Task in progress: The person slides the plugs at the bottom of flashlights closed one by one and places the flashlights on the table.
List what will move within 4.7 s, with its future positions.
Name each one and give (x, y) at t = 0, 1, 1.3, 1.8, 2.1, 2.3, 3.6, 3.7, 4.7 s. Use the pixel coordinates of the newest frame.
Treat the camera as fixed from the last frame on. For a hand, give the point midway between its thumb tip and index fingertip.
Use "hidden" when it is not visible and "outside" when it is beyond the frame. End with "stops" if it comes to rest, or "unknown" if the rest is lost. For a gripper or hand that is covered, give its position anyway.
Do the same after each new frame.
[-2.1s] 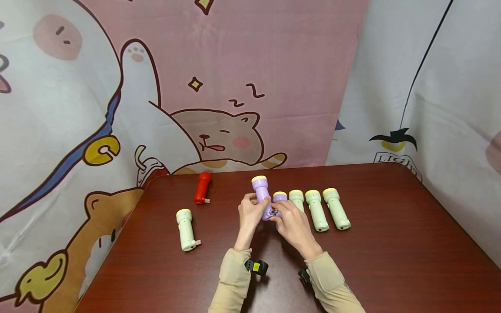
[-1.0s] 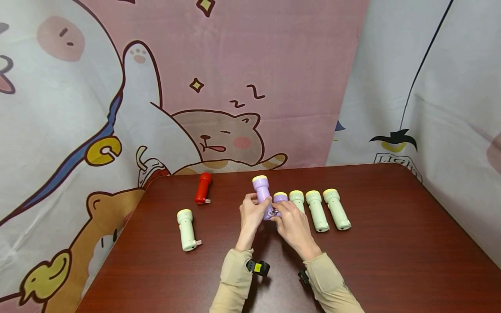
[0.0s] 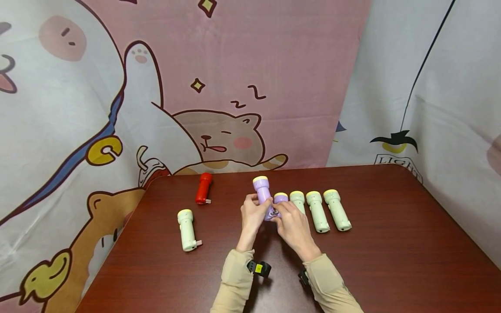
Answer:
purple flashlight: (265, 198) (265, 198) (265, 199) (265, 199) (266, 198) (266, 198) (264, 204) (264, 205) (264, 212)
left hand: (268, 198) (268, 199) (268, 199) (268, 199) (269, 198) (269, 199) (267, 204) (267, 204) (268, 212)
right hand: (275, 212) (275, 213) (276, 213) (276, 213) (276, 214) (276, 214) (279, 220) (279, 220) (280, 224)

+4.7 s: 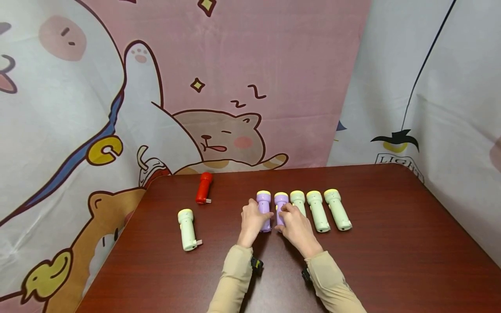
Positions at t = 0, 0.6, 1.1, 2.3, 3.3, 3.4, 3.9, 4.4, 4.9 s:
left hand: (269, 211) (269, 211) (270, 211) (269, 210) (232, 199) (226, 199) (201, 206) (189, 220) (189, 227)

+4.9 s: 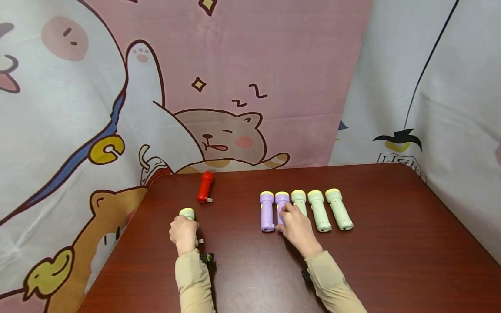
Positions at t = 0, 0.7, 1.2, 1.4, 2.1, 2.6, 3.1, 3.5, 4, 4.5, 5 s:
pale green flashlight: (189, 229) (189, 229) (191, 228) (193, 228) (203, 221) (211, 218) (216, 215) (220, 212) (226, 208) (233, 206) (245, 204)
left hand: (190, 226) (190, 228) (192, 228) (194, 227) (206, 221) (214, 217) (219, 213) (223, 211) (228, 205) (235, 203) (247, 200)
right hand: (281, 224) (281, 225) (281, 225) (281, 225) (281, 225) (282, 224) (281, 225) (281, 225) (281, 225) (280, 222) (274, 216)

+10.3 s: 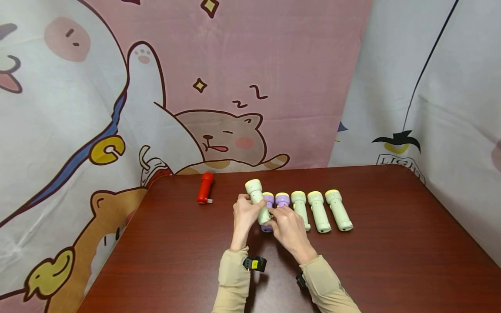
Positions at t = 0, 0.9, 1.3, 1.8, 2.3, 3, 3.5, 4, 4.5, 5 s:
pale green flashlight: (259, 202) (260, 203) (260, 203) (257, 204) (256, 206) (249, 207) (245, 210) stops
left hand: (261, 201) (262, 202) (263, 201) (260, 202) (259, 203) (252, 205) (250, 209) stops

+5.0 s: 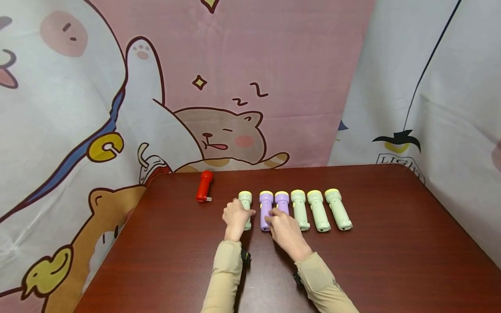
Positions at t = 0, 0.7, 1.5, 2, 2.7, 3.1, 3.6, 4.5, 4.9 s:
left hand: (250, 210) (248, 207) (214, 185) (208, 184) (207, 187) (206, 188) (206, 189) (207, 189) (212, 187)

